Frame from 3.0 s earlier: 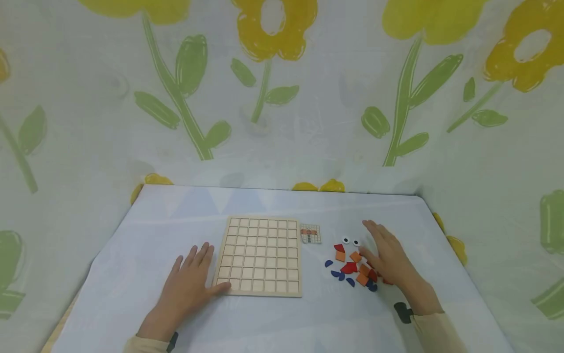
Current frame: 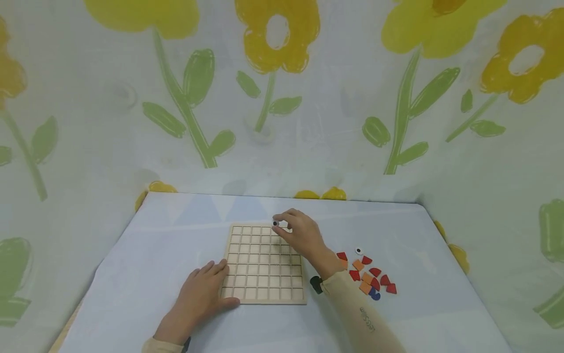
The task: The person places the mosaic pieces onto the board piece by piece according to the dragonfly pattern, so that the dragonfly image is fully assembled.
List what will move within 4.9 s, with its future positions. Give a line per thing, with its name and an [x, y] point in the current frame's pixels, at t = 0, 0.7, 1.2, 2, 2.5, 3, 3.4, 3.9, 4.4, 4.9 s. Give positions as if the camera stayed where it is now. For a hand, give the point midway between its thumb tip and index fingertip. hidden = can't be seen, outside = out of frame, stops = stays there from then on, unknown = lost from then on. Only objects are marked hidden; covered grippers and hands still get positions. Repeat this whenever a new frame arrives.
white googly-eye tile: [276, 224] [256, 235] stops
right hand: [272, 226] [251, 237] [250, 240] [250, 240] [251, 240] [251, 238] [258, 231] [288, 225] [328, 234] [353, 241]

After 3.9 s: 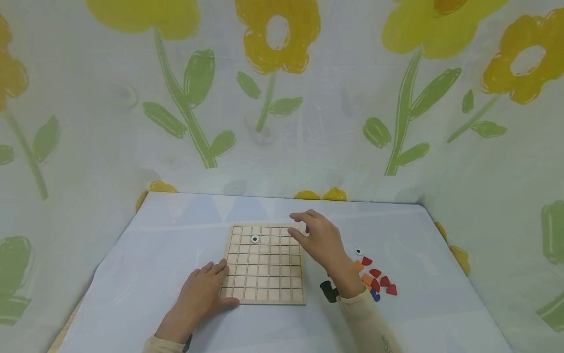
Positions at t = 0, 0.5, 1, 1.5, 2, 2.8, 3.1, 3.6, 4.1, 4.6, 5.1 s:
white googly-eye tile: [359, 251] [359, 251] [359, 251] [359, 251] [359, 251] [359, 251] [359, 251] [359, 250] [353, 244] [326, 231] [298, 230]
right hand: [288, 225] [328, 235] [353, 242] [360, 247] [358, 254] [357, 255] [357, 255] [358, 255] [350, 249] [324, 236] [296, 233]

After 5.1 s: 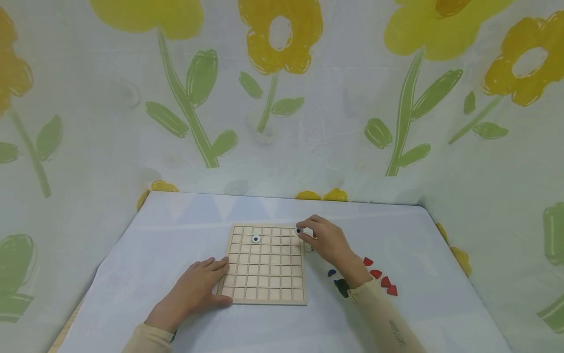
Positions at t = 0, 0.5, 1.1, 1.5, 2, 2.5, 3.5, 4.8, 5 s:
white googly-eye tile: [299, 230] [279, 227] [267, 232] [266, 237] stops
right hand: [297, 233] [276, 230] [264, 235] [262, 239] [261, 240] [261, 242] [270, 237] [368, 256] [375, 269]

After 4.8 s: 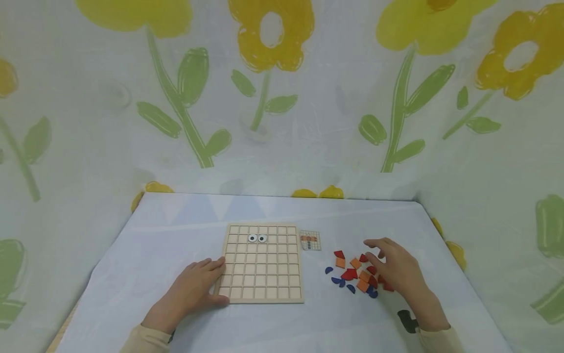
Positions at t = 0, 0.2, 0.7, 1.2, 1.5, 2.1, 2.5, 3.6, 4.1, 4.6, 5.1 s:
red quarter-circle tile: [372, 270] [372, 270] [372, 269] [372, 269] [372, 269] [367, 261] [343, 251] [259, 240] [253, 245] [251, 249] [250, 249]
right hand: [364, 253] [371, 266] [372, 275] [372, 274] [373, 274] [366, 267] [343, 256] [258, 244] [250, 249] stops

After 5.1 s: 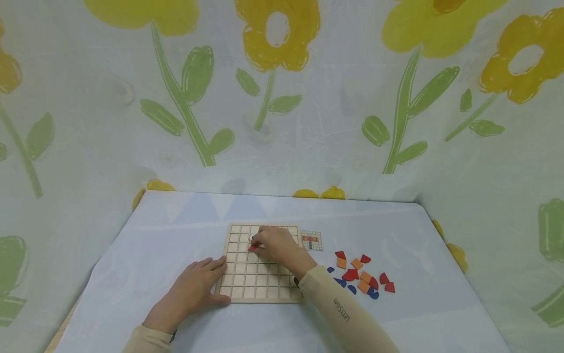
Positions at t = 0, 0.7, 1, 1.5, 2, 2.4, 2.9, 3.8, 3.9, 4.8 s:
right hand: [250, 250] [250, 251] [250, 250] [252, 249] [271, 241] [308, 244] [348, 266] [371, 288] [372, 288] [372, 283]

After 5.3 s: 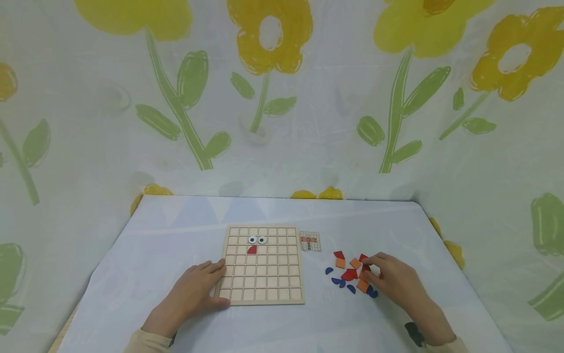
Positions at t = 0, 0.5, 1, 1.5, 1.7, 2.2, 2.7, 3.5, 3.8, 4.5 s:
red quarter-circle tile: [366, 268] [343, 255] [322, 249] [303, 240] [295, 237] [280, 237] [271, 237] [264, 243] [262, 246] [261, 248]
right hand: [362, 272] [339, 259] [319, 252] [299, 242] [292, 239] [276, 239] [266, 239] [259, 245] [257, 249] [257, 252]

